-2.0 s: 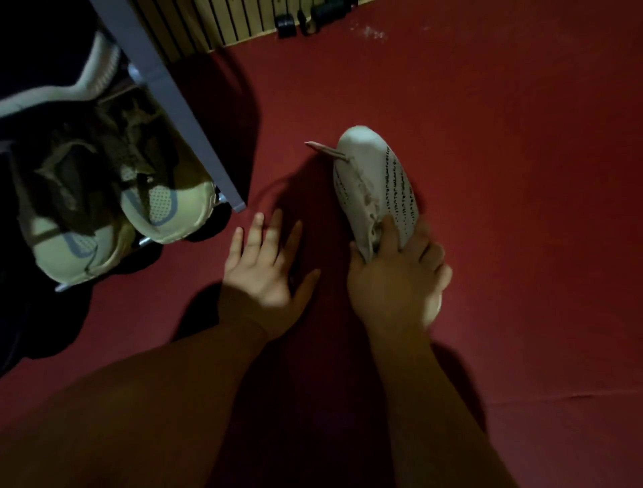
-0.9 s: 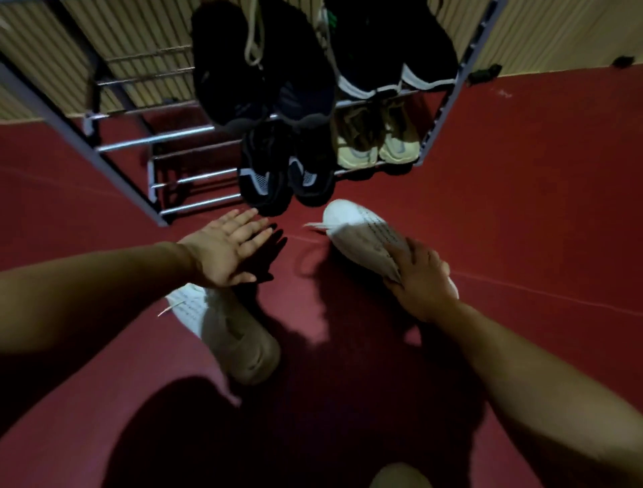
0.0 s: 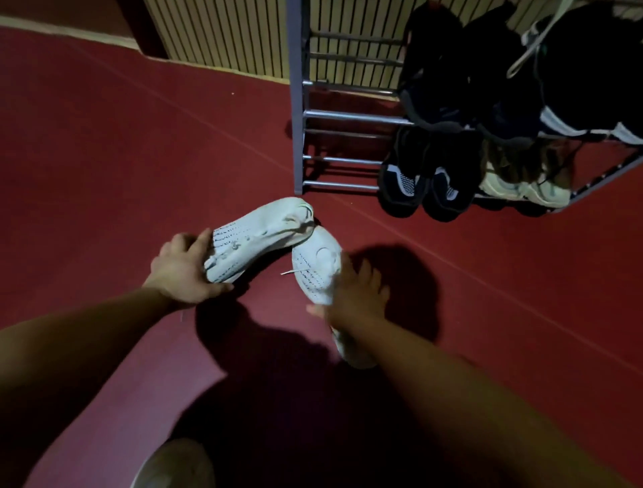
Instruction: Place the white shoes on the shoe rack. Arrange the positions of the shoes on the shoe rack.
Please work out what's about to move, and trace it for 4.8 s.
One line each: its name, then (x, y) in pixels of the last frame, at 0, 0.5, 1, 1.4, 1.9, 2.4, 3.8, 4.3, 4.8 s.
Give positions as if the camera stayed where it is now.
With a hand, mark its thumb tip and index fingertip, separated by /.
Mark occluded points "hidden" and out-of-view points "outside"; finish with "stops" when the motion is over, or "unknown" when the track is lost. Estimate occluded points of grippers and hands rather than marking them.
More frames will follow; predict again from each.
white knit shoe with dotted pattern: (251, 239) (297, 261) (327, 268) (333, 255) (345, 155) (333, 144) (326, 147) (331, 141) (332, 140)
white knit shoe with dotted pattern: (330, 287) (418, 304) (419, 293) (431, 277) (442, 188) (411, 170) (371, 149) (373, 143) (377, 139)
left hand: (234, 286)/(210, 225) (295, 300)/(255, 253) (354, 328)/(319, 270) (352, 312)/(336, 281) (377, 184)/(360, 185) (351, 212)/(370, 162) (341, 194)/(337, 157) (341, 188)/(353, 156) outside
right hand: (308, 305)/(346, 248) (438, 307)/(406, 273) (378, 330)/(432, 301) (409, 332)/(443, 295) (417, 229)/(447, 198) (393, 203)/(413, 158) (347, 185)/(363, 154) (370, 185)/(377, 136) outside

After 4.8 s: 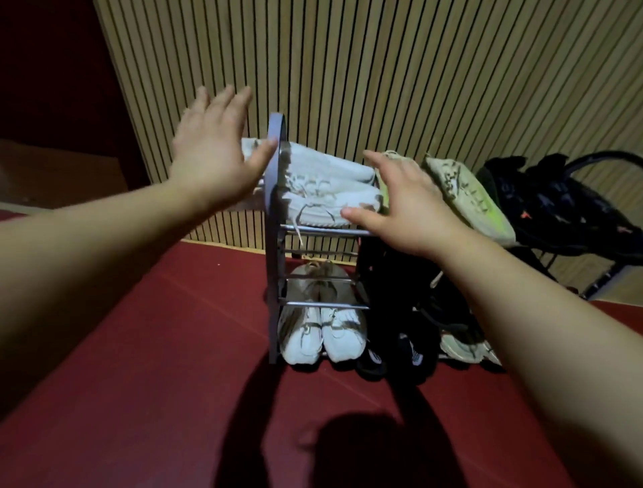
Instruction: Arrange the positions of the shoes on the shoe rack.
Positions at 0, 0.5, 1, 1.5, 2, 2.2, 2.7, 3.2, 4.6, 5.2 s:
white lace-up sneaker: (306, 204) (289, 175) (344, 152) (371, 124) (399, 73) (408, 49) (434, 38) outside stops
white lace-up sneaker: (306, 169) (306, 169) (306, 169) (306, 169) (306, 169) (306, 169) (306, 169) (306, 169) (366, 179) (385, 172)
left hand: (273, 138)/(244, 79) (312, 119)/(292, 95) (309, 119)/(292, 97) (310, 120)/(292, 99) (310, 123)/(292, 101) (310, 122)/(293, 100) (310, 123)/(294, 100) (311, 123)/(297, 101) stops
right hand: (338, 208)/(362, 146) (315, 223)/(344, 157) (402, 221)/(418, 155) (329, 214)/(345, 159) (395, 187)/(392, 175) (351, 208)/(400, 169) (438, 208)/(447, 171) (354, 171)/(379, 128) (369, 197)/(350, 147) (352, 167)/(357, 152)

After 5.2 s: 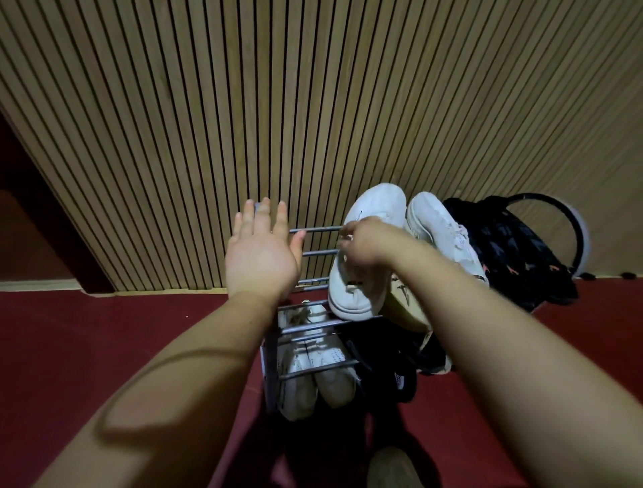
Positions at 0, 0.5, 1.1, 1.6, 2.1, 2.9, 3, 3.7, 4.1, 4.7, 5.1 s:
white lace-up sneaker: (447, 241) (447, 241) (459, 249) (472, 246) (465, 241) (465, 245) (458, 236) (394, 237) (375, 240) (352, 258) (358, 263)
white lace-up sneaker: (368, 252) (402, 244) (397, 253) (400, 245) (348, 248) (305, 270) (305, 267) (303, 270) (301, 266) (304, 271) (304, 271)
left hand: (298, 227)/(278, 196) (300, 230)/(278, 198) (308, 233)/(283, 197) (438, 293)/(398, 240) (376, 301)/(360, 260) (352, 310)/(326, 257) (350, 331)/(324, 254) (340, 345)/(310, 263) (340, 340)/(308, 263) (342, 342)/(308, 263) (344, 347)/(308, 263)
right hand: (340, 258)/(337, 231) (373, 269)/(377, 231) (439, 270)/(449, 259) (439, 278)/(447, 259) (434, 287)/(442, 271) (448, 275)/(459, 250) (442, 270)/(454, 238) (376, 281)/(373, 246) (366, 258)/(356, 255) (349, 298)/(353, 269) (354, 308)/(352, 276)

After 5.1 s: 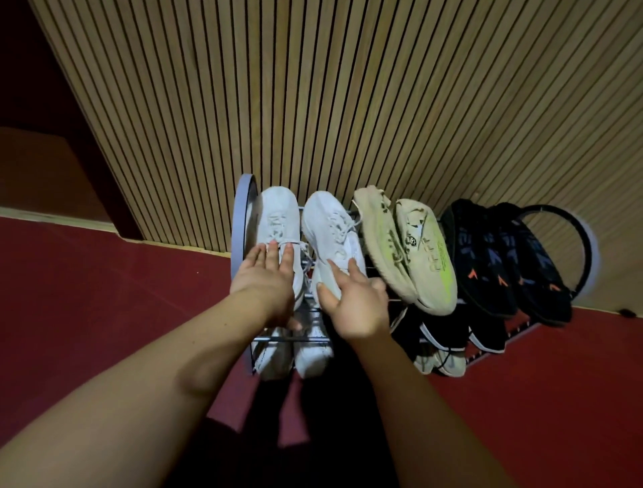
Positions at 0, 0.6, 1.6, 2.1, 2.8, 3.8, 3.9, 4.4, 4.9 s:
white lace-up sneaker: (334, 244) (330, 252) (354, 305) stops
beige sneaker with lime stripe: (383, 244) (383, 244) (379, 246) (380, 251) (380, 243) (362, 254) (358, 261) (381, 243) (339, 237)
left hand: (304, 318)/(287, 237) (306, 319)/(289, 237) (349, 273)/(337, 242) (334, 270)/(322, 245) (331, 276)/(323, 251) (353, 300)/(313, 201) (349, 302)/(331, 214) (368, 260)/(356, 203) (362, 263)/(353, 222)
right hand: (318, 284)/(327, 256) (337, 300)/(335, 271) (367, 290)/(376, 262) (385, 299)/(381, 273) (372, 255)/(382, 250) (382, 278)/(360, 205) (366, 284)/(352, 217) (408, 287)/(442, 248) (412, 302)/(440, 275)

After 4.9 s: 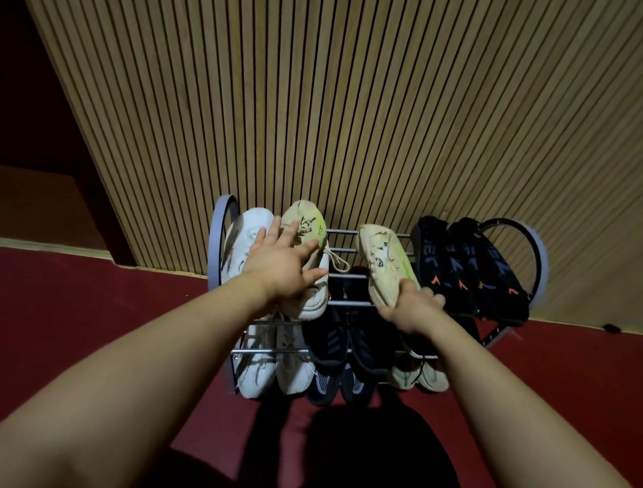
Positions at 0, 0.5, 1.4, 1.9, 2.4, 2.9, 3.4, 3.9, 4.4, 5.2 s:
beige sneaker with lime stripe: (303, 241) (301, 240) (302, 254) (308, 238) (334, 242) (392, 251) (410, 251) (412, 244) (411, 241) (455, 268)
beige sneaker with lime stripe: (388, 267) (382, 261) (307, 180) (256, 225) (268, 233) (349, 219) (377, 251) (372, 245) (371, 242) (383, 245)
left hand: (325, 266)/(319, 232) (328, 274)/(322, 242) (284, 216)/(248, 166) (276, 258)/(252, 241) (285, 274)/(275, 243) (357, 253)/(346, 224) (366, 310)/(371, 261) (363, 298)/(365, 263) (371, 303)/(359, 288) (386, 267)/(387, 252)
right hand: (378, 305)/(405, 281) (370, 288)/(402, 260) (344, 232)/(372, 177) (297, 266)/(315, 238) (315, 275)/(342, 246) (378, 294)/(387, 263) (383, 291)/(391, 265) (380, 287)/(389, 266) (388, 288)/(385, 274) (438, 290)/(461, 274)

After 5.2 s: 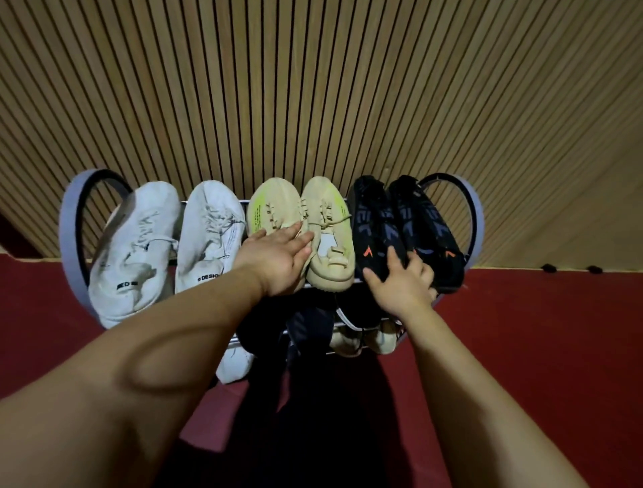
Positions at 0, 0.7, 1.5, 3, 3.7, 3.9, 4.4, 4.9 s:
black sneaker with orange marks: (376, 231) (385, 220) (338, 211) (328, 230) (309, 220) (307, 219) (307, 216) (300, 178)
black sneaker with orange marks: (427, 231) (427, 231) (427, 231) (427, 231) (422, 225) (407, 232) (406, 218) (267, 239)
left hand: (308, 245)/(312, 224) (309, 246)/(312, 225) (277, 260)/(253, 225) (300, 251)/(299, 199) (331, 269)/(329, 211) (329, 268)/(328, 218) (337, 269)/(325, 206) (235, 258)/(249, 165)
right hand: (368, 264)/(395, 242) (382, 247)/(379, 239) (335, 250)/(363, 211) (357, 249)/(374, 217) (411, 263)/(417, 243) (398, 276)/(401, 253) (389, 240)/(428, 222) (305, 255)/(272, 194)

